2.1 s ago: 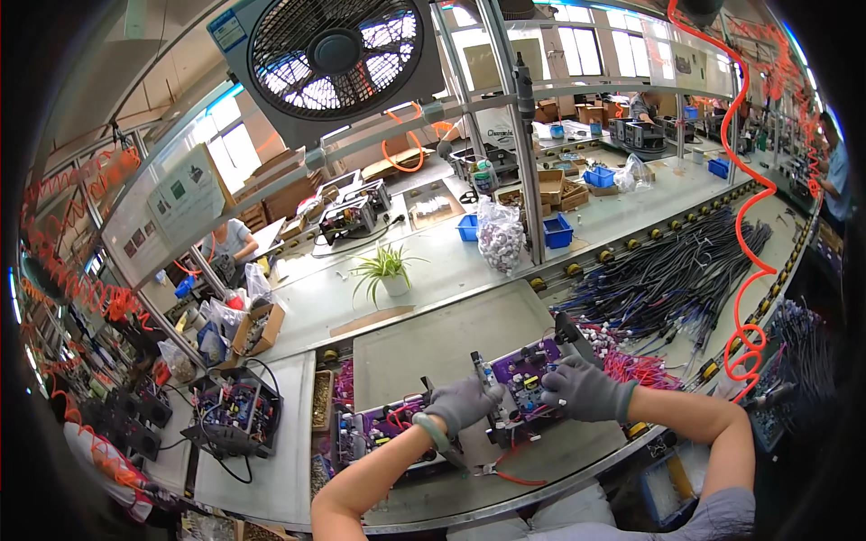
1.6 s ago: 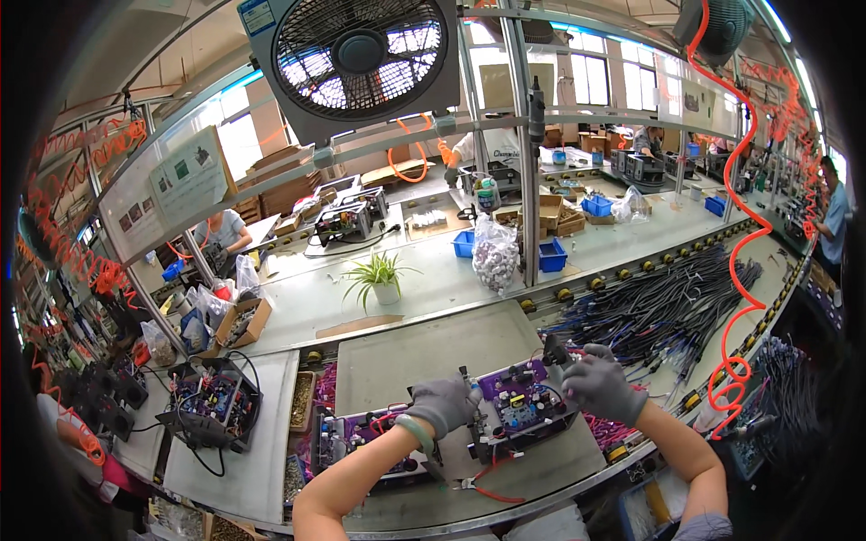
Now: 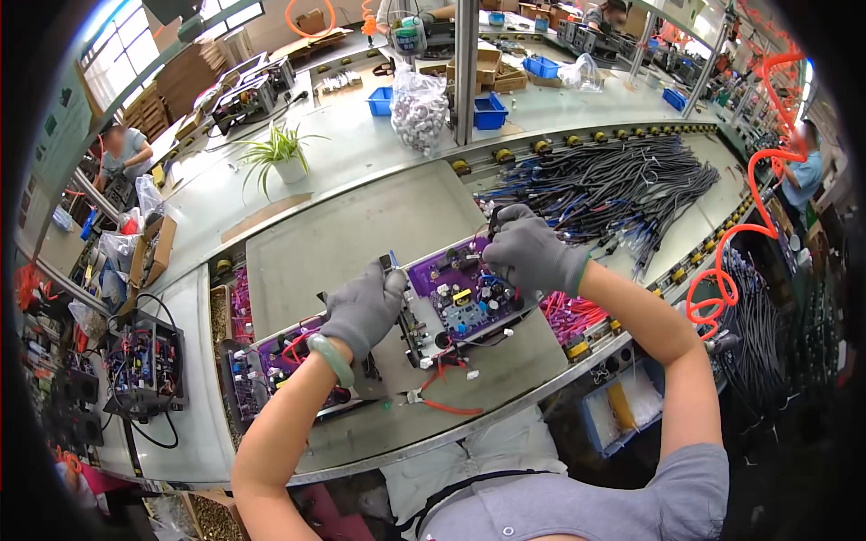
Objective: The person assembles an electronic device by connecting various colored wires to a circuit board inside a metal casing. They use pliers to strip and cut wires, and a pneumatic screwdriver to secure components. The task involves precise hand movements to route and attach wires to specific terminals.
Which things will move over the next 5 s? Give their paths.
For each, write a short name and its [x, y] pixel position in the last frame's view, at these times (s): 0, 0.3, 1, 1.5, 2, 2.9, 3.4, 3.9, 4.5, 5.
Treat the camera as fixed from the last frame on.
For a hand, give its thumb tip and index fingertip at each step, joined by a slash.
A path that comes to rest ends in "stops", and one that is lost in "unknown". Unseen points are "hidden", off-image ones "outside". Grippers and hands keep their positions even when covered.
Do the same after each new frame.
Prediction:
metal casing with purple circuit board: [463, 298] [460, 294] [464, 293] [465, 296] [460, 294] [467, 294] [467, 294] [467, 294] [467, 286] [470, 282]
left hand: [397, 272]/[377, 272] [401, 273]/[381, 272] [406, 273]/[383, 269] [423, 275]/[388, 273] [419, 278]/[386, 274] [453, 355]/[479, 355] [442, 340]/[412, 307] [444, 323]/[441, 317] [411, 251]/[402, 260] [410, 247]/[405, 261]
right hand: [501, 265]/[500, 267] [502, 265]/[506, 267] [491, 271]/[492, 269] [479, 254]/[482, 250] [478, 257]/[480, 252] [507, 362]/[493, 352] [442, 377]/[412, 364] [479, 365]/[468, 348] [441, 344]/[438, 326] [432, 306]/[428, 306]

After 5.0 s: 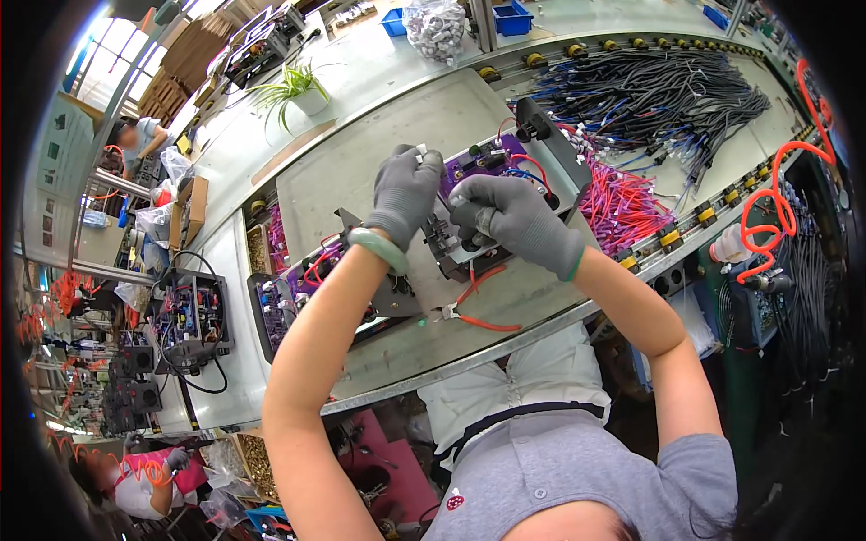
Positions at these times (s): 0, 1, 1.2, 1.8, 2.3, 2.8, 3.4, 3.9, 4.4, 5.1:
metal casing with purple circuit board: [501, 187] [506, 186] [496, 181] [499, 187] [491, 198] [481, 206] [489, 196] [498, 195] [489, 201] [486, 198]
left hand: [431, 154]/[429, 170] [431, 159]/[434, 177] [431, 164]/[435, 168] [433, 188]/[426, 168] [418, 187]/[395, 173] [430, 230]/[407, 236] [442, 188]/[428, 179] [426, 167]/[416, 164] [421, 209]/[407, 220] [415, 207]/[413, 210]
right hand: [455, 212]/[452, 213] [471, 248]/[468, 244] [458, 232]/[460, 223] [436, 189]/[429, 199] [442, 183]/[442, 190] [445, 204]/[442, 210] [448, 192]/[453, 188] [459, 179]/[452, 172] [458, 198]/[458, 196] [448, 210]/[446, 200]

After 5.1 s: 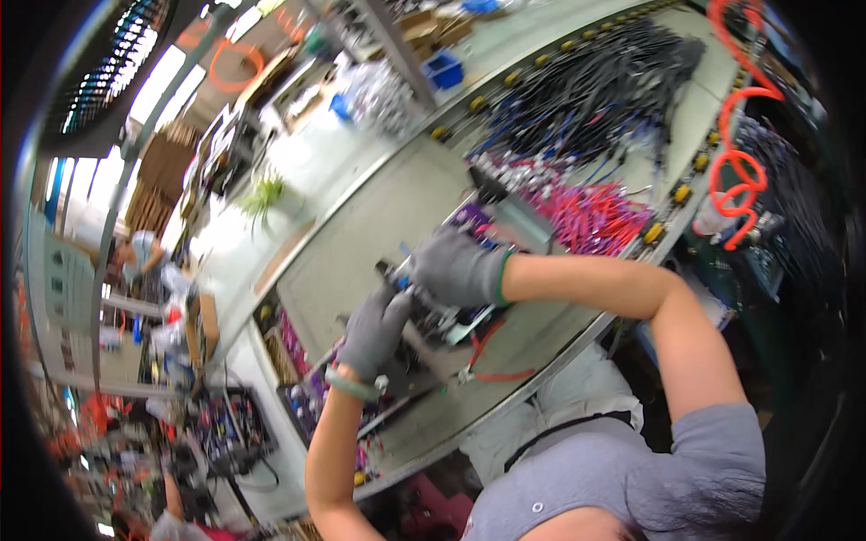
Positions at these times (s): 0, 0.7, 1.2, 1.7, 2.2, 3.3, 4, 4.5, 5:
thin black wire with white connectors: hidden hidden [560, 167] [486, 201] [442, 232] [470, 246] [444, 233] [407, 255] [416, 266]
left hand: [404, 296]/[405, 296] [403, 293]/[400, 288] [405, 295]/[402, 287] [485, 245]/[474, 207] [416, 252]/[420, 247] [445, 273]/[437, 275] [419, 263]/[420, 261] [390, 253]/[380, 257] [416, 293]/[402, 297]
right hand: [435, 287]/[431, 277] [524, 185]/[517, 178] [561, 183]/[560, 179] [501, 223]/[495, 187] [477, 235]/[466, 208] [492, 234]/[486, 215] [482, 224]/[475, 207] [423, 256]/[422, 255] [436, 262]/[431, 260]

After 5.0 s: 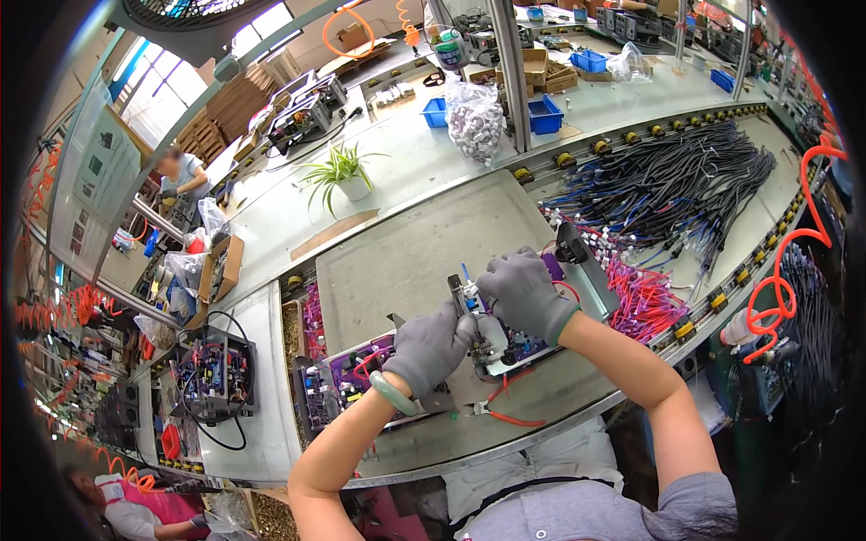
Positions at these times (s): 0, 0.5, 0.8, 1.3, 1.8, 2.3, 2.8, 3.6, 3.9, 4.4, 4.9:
thin black wire with white connectors: [474, 291] [474, 299] [477, 314] [477, 314] [477, 314] [477, 314] hidden hidden hidden hidden hidden
red wire with purple terminal sleeves: hidden hidden hidden hidden hidden hidden hidden [670, 274] [571, 270] [513, 261] [506, 250]
red wire with purple terminal sleeves: hidden hidden hidden hidden hidden hidden hidden hidden [605, 278] [583, 252] [563, 260]
left hand: [470, 317]/[450, 315] [466, 317]/[453, 311] [452, 318]/[449, 308] [449, 315]/[445, 311] [453, 313]/[440, 310] [452, 304]/[438, 268] [495, 324]/[500, 287] [513, 323]/[519, 291] [592, 290]/[591, 277] [544, 290]/[552, 291] [530, 266]/[528, 270]
right hand: [494, 294]/[491, 291] [482, 302]/[485, 296] [563, 261]/[559, 245] [639, 288]/[632, 284] [647, 294]/[644, 290] [660, 284]/[667, 280] [658, 303]/[659, 298] [678, 281]/[678, 279] [599, 286]/[600, 284] [557, 272]/[552, 256] [558, 275]/[558, 266]

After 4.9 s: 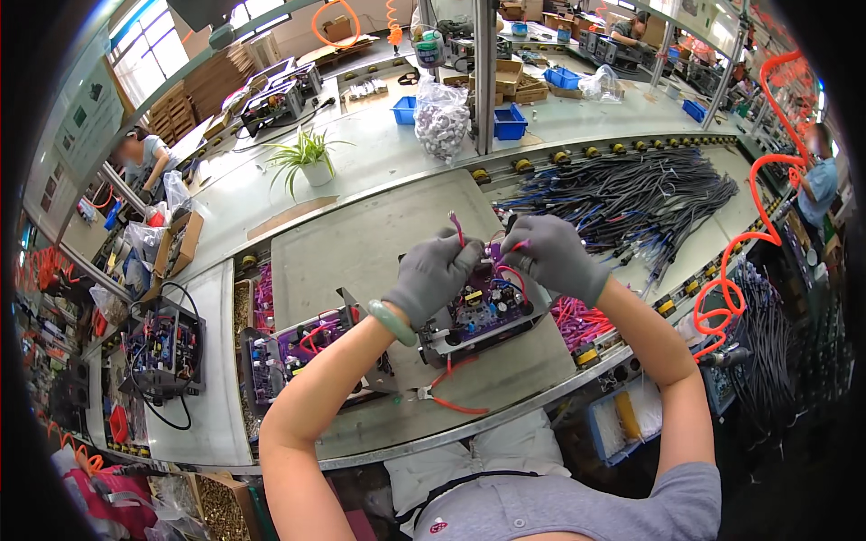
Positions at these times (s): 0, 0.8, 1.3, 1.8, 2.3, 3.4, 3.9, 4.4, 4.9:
red wire with purple terminal sleeves: [460, 235] [480, 259] [489, 272] [487, 262] [465, 246] [484, 260] [498, 247] [507, 247] [512, 249]
red wire with purple terminal sleeves: [514, 249] [511, 267] [512, 298] [511, 297] [500, 246] hidden hidden hidden hidden
left hand: [482, 251]/[480, 257] [483, 276]/[483, 272] [487, 290]/[479, 283] [492, 283]/[482, 279] [481, 271]/[473, 270] [486, 282]/[479, 274] [511, 258]/[514, 255] [521, 256]/[523, 260] [512, 262]/[507, 260]
right hand: [508, 263]/[509, 255] [510, 275]/[511, 270] [514, 286]/[511, 277] [511, 284]/[507, 277] [498, 268]/[504, 259] [492, 266]/[495, 260] [512, 248]/[509, 239] [526, 251]/[524, 237] [521, 260]/[524, 251]

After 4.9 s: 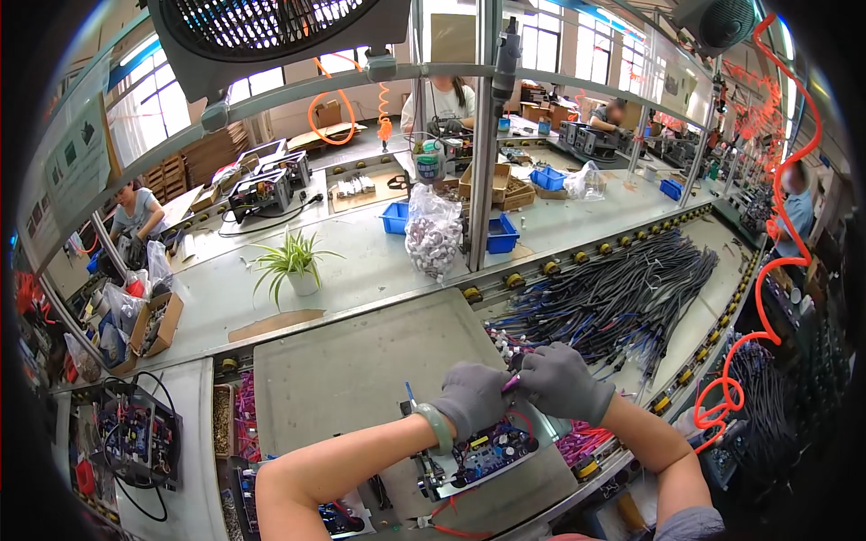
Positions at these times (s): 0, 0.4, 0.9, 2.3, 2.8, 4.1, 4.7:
left hand: [512, 395]/[506, 392] [509, 393]/[499, 394] [512, 388]/[505, 389] [505, 391]/[501, 393] [504, 396]/[498, 396] [513, 387]/[506, 385] [494, 389]/[486, 388]
right hand: [521, 393]/[525, 385] [532, 386]/[531, 355] [533, 382]/[528, 370] [536, 383]/[524, 369] [535, 386]/[526, 375] [533, 375]/[532, 352] [529, 381]/[523, 369]

